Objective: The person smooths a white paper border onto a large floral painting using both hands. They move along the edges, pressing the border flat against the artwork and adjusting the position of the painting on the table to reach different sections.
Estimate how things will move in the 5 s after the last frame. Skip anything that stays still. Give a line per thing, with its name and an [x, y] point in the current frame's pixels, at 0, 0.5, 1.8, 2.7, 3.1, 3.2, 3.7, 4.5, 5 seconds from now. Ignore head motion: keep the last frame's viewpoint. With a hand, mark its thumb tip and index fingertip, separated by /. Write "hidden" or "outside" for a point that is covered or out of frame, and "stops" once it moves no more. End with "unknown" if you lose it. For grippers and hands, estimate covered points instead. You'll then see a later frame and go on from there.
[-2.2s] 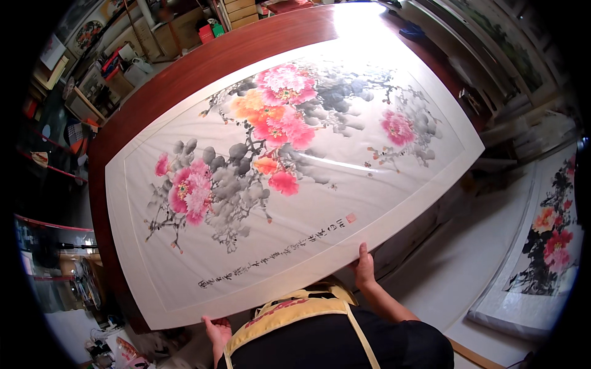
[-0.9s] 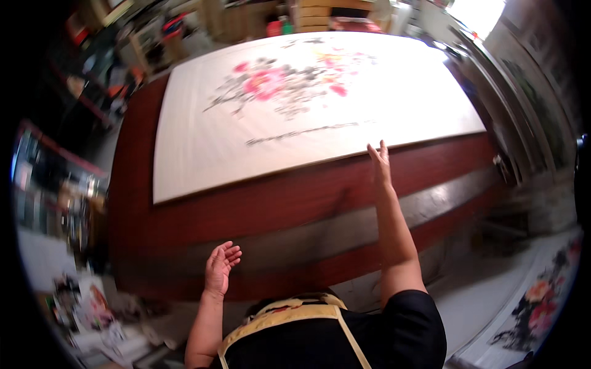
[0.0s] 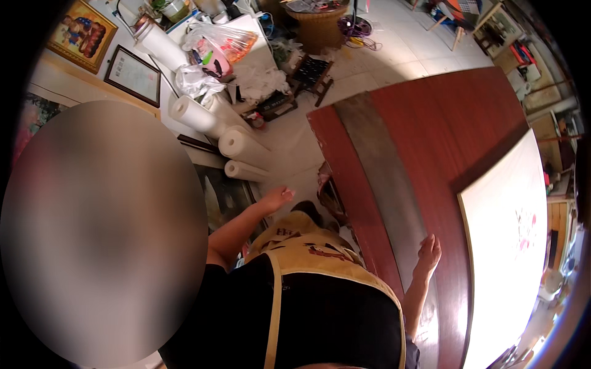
left hand: [292, 193]/[286, 197] [264, 152]/[264, 160] [323, 46]/[315, 47] [436, 37]/[431, 35] [473, 52]/[469, 50] [490, 58]/[486, 57] [532, 128]/[529, 127] [543, 189]/[542, 185] [539, 220]/[536, 217]
right hand: [420, 238]/[421, 239] [380, 110]/[395, 102] [376, 37]/[371, 43] [496, 72]/[497, 75] [513, 102]/[517, 111] [510, 102]/[515, 111] [532, 132]/[535, 142] [547, 205]/[546, 216] [544, 227]/[540, 236]

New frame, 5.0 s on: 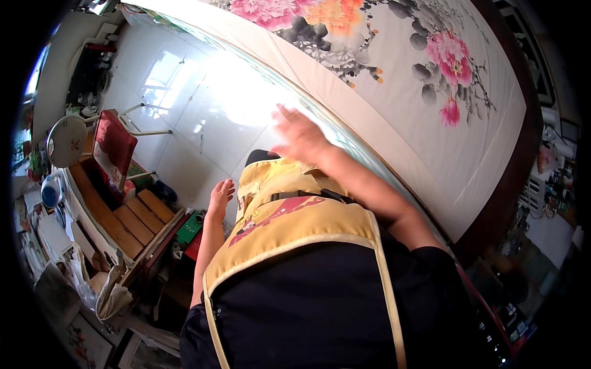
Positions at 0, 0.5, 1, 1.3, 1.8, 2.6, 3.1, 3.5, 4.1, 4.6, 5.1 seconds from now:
large floral painting on board: [369, 32] [369, 32] [369, 32] [369, 32] [369, 32] [369, 32] [369, 32] [369, 32] [369, 32] [323, 5] outside
left hand: [227, 180]/[231, 181] [206, 152]/[208, 155] [168, 127]/[171, 134] [179, 109]/[182, 113] [174, 115]/[178, 120] [153, 93]/[157, 98] [158, 87]/[161, 92] [158, 86]/[162, 92] [152, 47]/[162, 52] [154, 7]/[159, 15] [147, 19]/[160, 24]
right hand: [277, 154]/[278, 125] [272, 66]/[289, 33] [249, 51]/[271, 19] [181, 70]/[185, 37] [171, 58]/[172, 45] [156, 25]/[157, 17] [164, 18]/[164, 11] [163, 21]/[163, 13] [166, 16]/[166, 4] [153, 41]/[151, 28] [154, 44]/[151, 37]

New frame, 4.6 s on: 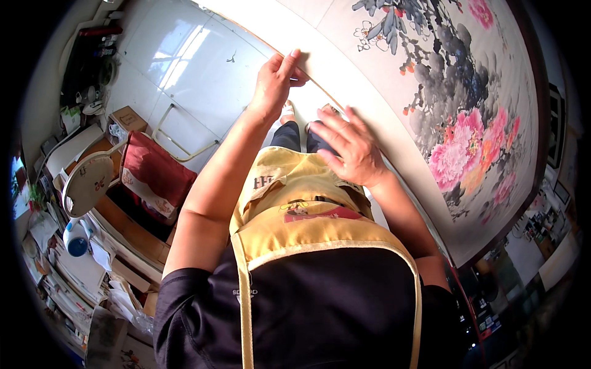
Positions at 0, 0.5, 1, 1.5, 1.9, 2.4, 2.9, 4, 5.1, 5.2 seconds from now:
left hand: [296, 50]/[299, 67] [270, 63]/[294, 81] [272, 81]/[301, 96] [272, 86]/[299, 101] [273, 87]/[298, 102] [277, 89]/[302, 103] [277, 89]/[303, 102] [278, 92]/[302, 103] [264, 95]/[289, 102] [260, 95]/[286, 102]
right hand: [323, 149]/[317, 121] [326, 156]/[315, 137] [316, 157]/[303, 132] [327, 138]/[323, 96] [324, 141]/[322, 105] [322, 161]/[311, 135] [316, 148]/[309, 110] [322, 144]/[311, 112] [313, 159]/[303, 134] [318, 144]/[310, 117]

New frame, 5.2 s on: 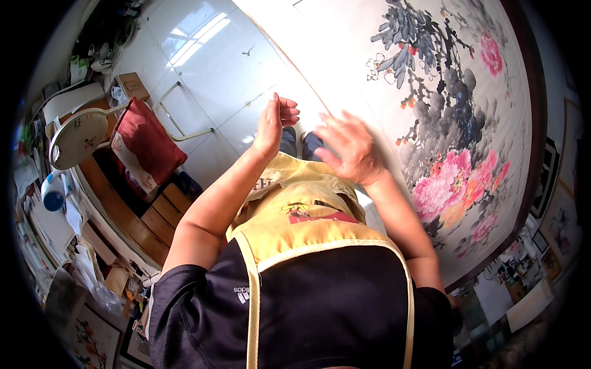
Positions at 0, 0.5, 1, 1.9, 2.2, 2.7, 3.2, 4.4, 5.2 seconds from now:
right hand: [317, 151]/[315, 124] [331, 118]/[337, 101] [340, 121]/[339, 102] [341, 117]/[334, 106] [342, 116]/[338, 113] [343, 95]/[355, 84] [339, 95]/[350, 80] [318, 153]/[313, 124] [358, 109]/[359, 83]

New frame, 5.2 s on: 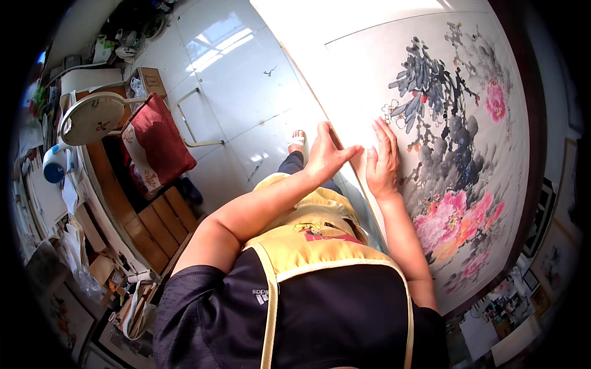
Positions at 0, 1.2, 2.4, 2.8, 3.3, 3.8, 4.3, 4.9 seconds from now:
left hand: [360, 146]/[333, 130] [327, 141]/[349, 153] [322, 151]/[343, 157] [317, 150]/[338, 158] stops
right hand: [371, 145]/[376, 121] [368, 169]/[351, 131] [366, 168]/[346, 137] [372, 168]/[351, 139] [374, 167]/[357, 136] [371, 167]/[358, 142] [377, 164]/[368, 140] [372, 173]/[355, 142]

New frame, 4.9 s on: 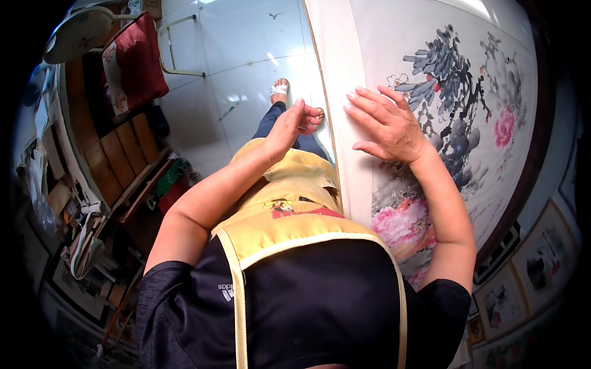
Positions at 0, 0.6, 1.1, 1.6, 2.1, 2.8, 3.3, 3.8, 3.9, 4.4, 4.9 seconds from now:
left hand: [299, 98]/[318, 115] [303, 100]/[321, 118] [300, 100]/[319, 117] [302, 99]/[319, 117] [303, 99]/[320, 116] [301, 97]/[317, 115] [301, 87]/[321, 107] [297, 68]/[326, 87] [293, 68]/[325, 87] [302, 67]/[331, 86] [297, 63]/[325, 82]
right hand: [354, 146]/[346, 104] [351, 141]/[346, 101] [356, 139]/[345, 98] [356, 141]/[341, 95] [347, 151]/[327, 108] [335, 153]/[328, 106] [327, 140]/[338, 95] [335, 126]/[366, 85] [302, 157]/[312, 110] [323, 138]/[328, 105] [311, 142]/[332, 93]

